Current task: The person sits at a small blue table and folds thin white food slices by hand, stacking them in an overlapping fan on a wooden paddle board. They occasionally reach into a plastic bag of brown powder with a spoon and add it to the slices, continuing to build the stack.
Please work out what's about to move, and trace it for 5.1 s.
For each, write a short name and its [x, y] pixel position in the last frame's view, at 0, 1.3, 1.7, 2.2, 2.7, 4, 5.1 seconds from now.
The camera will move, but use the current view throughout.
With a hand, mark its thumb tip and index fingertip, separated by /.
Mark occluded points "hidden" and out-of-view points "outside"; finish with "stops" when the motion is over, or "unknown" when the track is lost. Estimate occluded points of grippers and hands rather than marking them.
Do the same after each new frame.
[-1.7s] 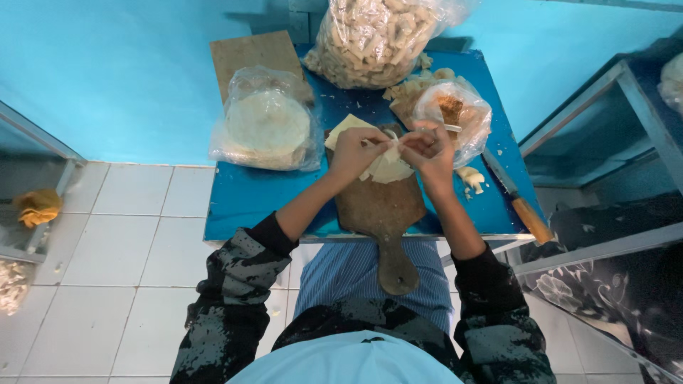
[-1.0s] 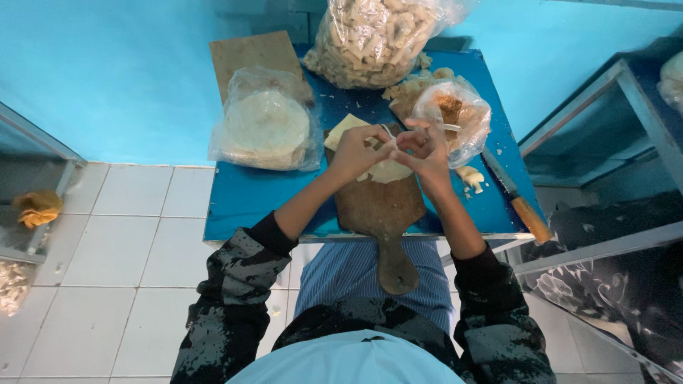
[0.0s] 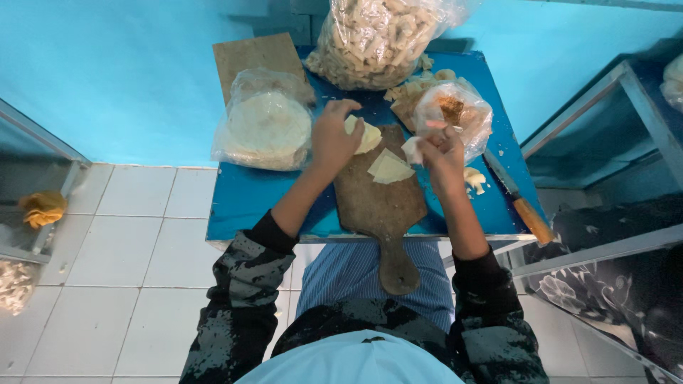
thin white wrapper slice: hidden hidden [390, 149] [397, 150] [394, 156] [406, 185] [408, 192]
thin white wrapper slice: [413, 149] [419, 167] [413, 170] stops
left hand: [364, 120]/[359, 111] [392, 186]/[394, 180] [386, 150]/[394, 137] [393, 141]/[389, 135] [397, 137]/[387, 152] [395, 187]/[381, 188] [386, 171]/[372, 171]
right hand: [420, 143]/[427, 123] [430, 189]/[415, 161] [428, 165]/[421, 143] [407, 167]/[417, 126] [401, 165]/[413, 127] [413, 177]/[412, 149] [427, 180]/[430, 151]

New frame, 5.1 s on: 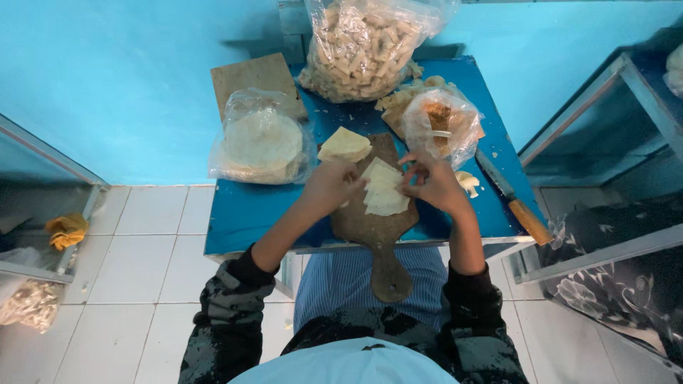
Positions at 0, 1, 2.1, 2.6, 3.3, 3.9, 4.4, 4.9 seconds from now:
thin white wrapper slice: hidden hidden hidden hidden [341, 144] [343, 143] [356, 138] [388, 190]
thin white wrapper slice: [345, 202] [387, 215] [383, 211] stops
left hand: [366, 183]/[354, 183] [387, 210]/[388, 205] [375, 210]/[367, 199] [350, 156]/[349, 146] [344, 137]/[342, 133] [348, 119]/[345, 118] [356, 124]/[356, 118] [372, 191]/[372, 186]
right hand: [403, 188]/[403, 162] [400, 213]/[409, 180] [393, 207]/[403, 182] [393, 205]/[401, 185] [393, 207]/[397, 189] [371, 169]/[355, 148] [378, 162]/[389, 123] [410, 195]/[415, 169]

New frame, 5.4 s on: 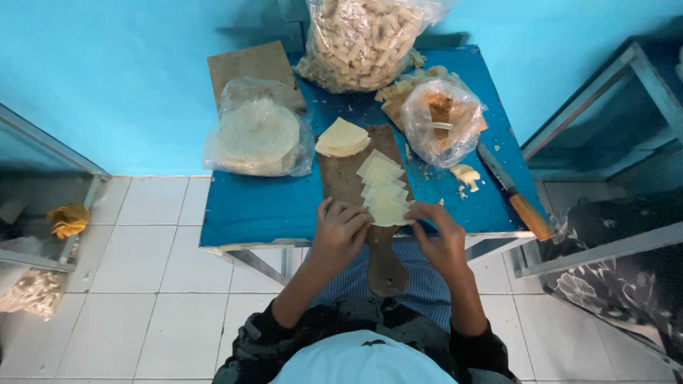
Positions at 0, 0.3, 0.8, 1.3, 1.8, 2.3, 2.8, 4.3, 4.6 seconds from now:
left hand: [366, 227]/[369, 220] [374, 238]/[370, 226] [377, 225]/[371, 206] [385, 234]/[381, 219] [385, 233]/[382, 220] stops
right hand: [414, 224]/[416, 210] [452, 215]/[447, 191] [475, 196]/[467, 180] [427, 216]/[405, 199] [416, 220]/[398, 196] [413, 211]/[393, 189] [421, 191]/[399, 172] [416, 172]/[391, 154] [411, 166]/[388, 145]

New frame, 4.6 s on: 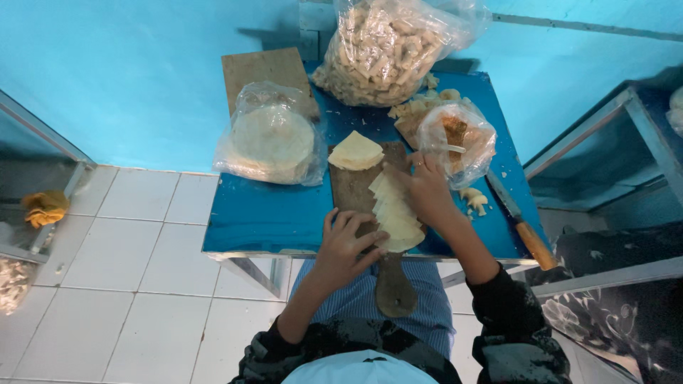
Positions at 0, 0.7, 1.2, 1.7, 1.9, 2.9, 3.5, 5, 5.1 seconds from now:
small white plastic spoon: [456, 148] [456, 148] [456, 148] [456, 148] [456, 148] [462, 148] [477, 149] [418, 225] [418, 224]
left hand: [382, 252]/[382, 237] [385, 250]/[382, 236] [381, 246]/[381, 233] [381, 243]/[381, 232] [379, 242]/[379, 232] [382, 242]/[381, 231] [381, 244]/[380, 227] [375, 237]/[371, 230] [375, 237]/[371, 231]
right hand: [408, 187]/[387, 165] [415, 195]/[392, 171] [418, 225]/[397, 197] [458, 187]/[451, 167] [459, 147]/[462, 128] [475, 145]/[496, 129] [501, 153]/[528, 139] [446, 222]/[463, 204] [447, 224]/[465, 206]

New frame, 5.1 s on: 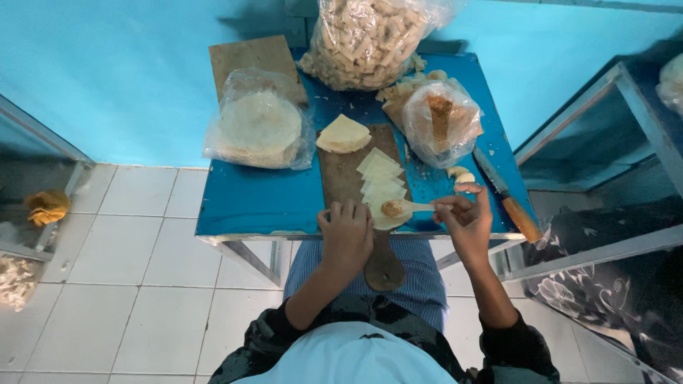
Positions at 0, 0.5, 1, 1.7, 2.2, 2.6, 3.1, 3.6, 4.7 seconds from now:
small white plastic spoon: [411, 207] [405, 210] [407, 213] [442, 134] stops
left hand: [370, 221]/[365, 216] [370, 218]/[366, 203] [372, 217]/[367, 202] [379, 215]/[379, 208] [383, 224]/[384, 216] [386, 220]/[385, 213] [383, 224]/[383, 217] [385, 222]/[384, 218] [376, 216]/[376, 210]
right hand: [440, 207]/[458, 189] [435, 216]/[453, 203] [434, 219]/[447, 216] [460, 161]/[479, 143] [403, 222]/[421, 203] [398, 221]/[418, 203] [399, 234]/[406, 211] [398, 221]/[401, 195] [392, 212]/[379, 181]

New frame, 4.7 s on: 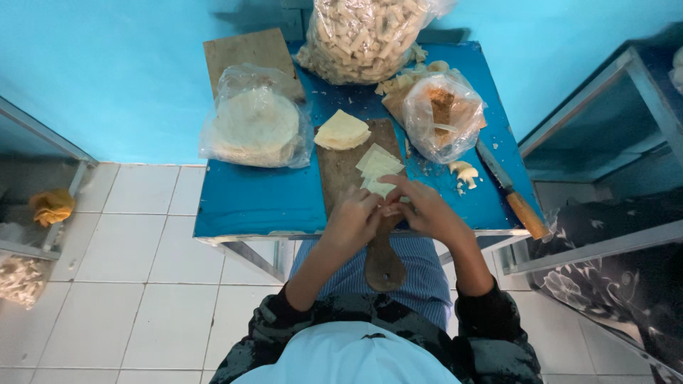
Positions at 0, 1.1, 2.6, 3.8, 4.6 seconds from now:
small white plastic spoon: [443, 127] [443, 127] [443, 127] [448, 118] [418, 176]
left hand: [379, 212]/[379, 206] [372, 203]/[371, 197] [369, 189]/[358, 169] [378, 211]/[367, 198] [368, 200]/[368, 188]
right hand: [395, 208]/[381, 177] [389, 204]/[388, 181] outside [439, 125]/[452, 104] [453, 175]/[468, 158]

